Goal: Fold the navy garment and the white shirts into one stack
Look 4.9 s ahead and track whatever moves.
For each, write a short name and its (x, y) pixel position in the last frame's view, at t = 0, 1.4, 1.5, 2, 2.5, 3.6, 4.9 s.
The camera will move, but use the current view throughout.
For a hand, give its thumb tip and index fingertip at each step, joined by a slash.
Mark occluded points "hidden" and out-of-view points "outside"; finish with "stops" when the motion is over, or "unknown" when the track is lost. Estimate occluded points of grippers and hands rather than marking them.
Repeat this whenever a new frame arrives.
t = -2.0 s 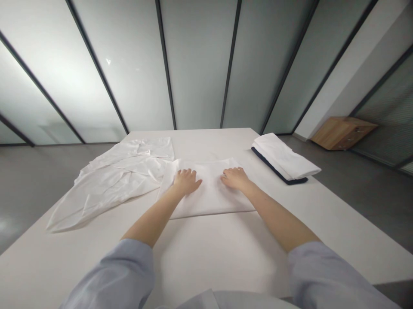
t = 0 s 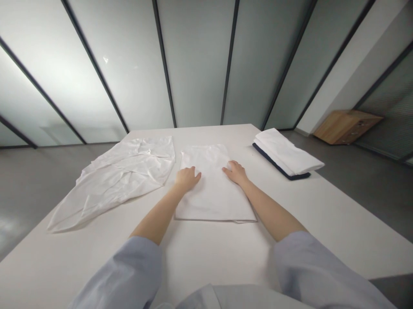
folded white shirt: (212, 182) (209, 185) (209, 185) (211, 186) (210, 187) (211, 181) (207, 164)
right hand: (224, 168)/(227, 163) (231, 168)/(231, 161) (231, 167)/(230, 161) (231, 169)/(227, 164) (231, 173)/(225, 164) (238, 157)/(238, 156) (229, 174)/(228, 169)

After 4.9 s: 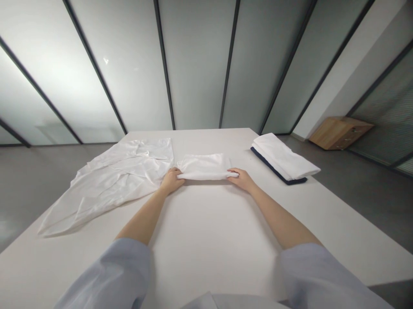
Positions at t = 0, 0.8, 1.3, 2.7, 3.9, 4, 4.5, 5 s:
folded white shirt: (205, 167) (206, 169) (205, 172) (206, 182) (204, 179) (205, 179) (210, 178) (210, 178)
left hand: (183, 180)/(186, 176) (184, 180)/(187, 173) (182, 169)/(182, 172) (179, 180)/(182, 177) (181, 172)/(180, 170) (181, 171)/(179, 170) (182, 174)/(179, 165) (182, 174)/(179, 166)
right hand: (227, 178)/(226, 173) (227, 178)/(225, 174) (227, 171)/(227, 167) (232, 174)/(226, 168) (231, 176)/(226, 169) (231, 176)/(224, 168) (231, 175)/(228, 170) (216, 174)/(216, 173)

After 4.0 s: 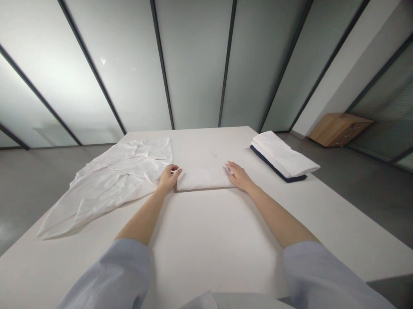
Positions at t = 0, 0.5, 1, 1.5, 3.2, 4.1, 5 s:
folded white shirt: (205, 178) (210, 176) (209, 177) (213, 182) (281, 150) (286, 151) (286, 151)
white long-sleeved shirt: (114, 181) (114, 181) (114, 181) (114, 181) (114, 181) (114, 181) (177, 166)
left hand: (181, 170)/(179, 169) (182, 174)/(178, 164) (181, 173)/(178, 165) (184, 174)/(181, 168) (182, 175)/(181, 171) (183, 176)/(183, 173) (207, 192)/(206, 186)
right hand: (231, 175)/(224, 167) (231, 174)/(228, 169) (216, 173)/(216, 172) (213, 181)/(214, 181) (282, 147)/(291, 147) (224, 176)/(223, 171) (231, 167)/(230, 163)

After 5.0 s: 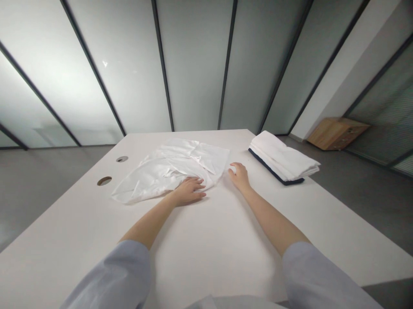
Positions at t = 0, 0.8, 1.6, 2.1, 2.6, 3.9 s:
white long-sleeved shirt: (176, 168) (190, 171) (192, 178) (191, 180) (192, 184) (194, 192)
left hand: (205, 195)/(205, 188) (192, 183)/(181, 172) (179, 180)/(175, 172) (175, 182)/(172, 178) (190, 174)/(190, 177) (131, 165)/(124, 164)
right hand: (230, 170)/(229, 165) (212, 176)/(208, 175) (218, 181)/(220, 185) (211, 187)/(212, 187) (207, 192)/(204, 185) (235, 169)/(240, 162)

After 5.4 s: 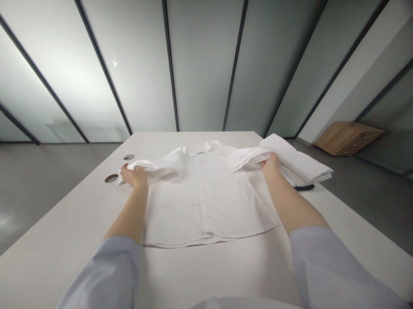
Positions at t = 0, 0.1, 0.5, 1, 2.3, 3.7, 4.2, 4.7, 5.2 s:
white long-sleeved shirt: (201, 193) (201, 195) (202, 194) (201, 207) (200, 213) (202, 199) stops
left hand: (138, 166)/(132, 162) (140, 165)/(131, 158) (190, 180)/(186, 171) (178, 173)/(168, 168) (200, 172)/(199, 165) (199, 177)/(192, 172) (197, 177)/(190, 169) (196, 178)/(190, 170) (190, 169)/(191, 169)

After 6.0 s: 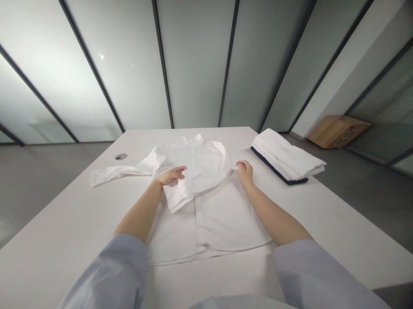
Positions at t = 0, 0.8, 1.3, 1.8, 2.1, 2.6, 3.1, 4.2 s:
left hand: (184, 177)/(190, 173) (177, 175)/(179, 176) (188, 163)/(185, 165) (182, 178)/(181, 179) (181, 177)/(185, 175) (173, 193)/(176, 190) (177, 176)/(173, 177) (176, 190)/(184, 182)
right hand: (238, 164)/(234, 163) (233, 166)/(231, 167) (232, 167)/(229, 168) (230, 169)/(228, 165) (226, 168)/(228, 160) (236, 158)/(235, 156) (233, 159)/(233, 157) (204, 195)/(195, 188)

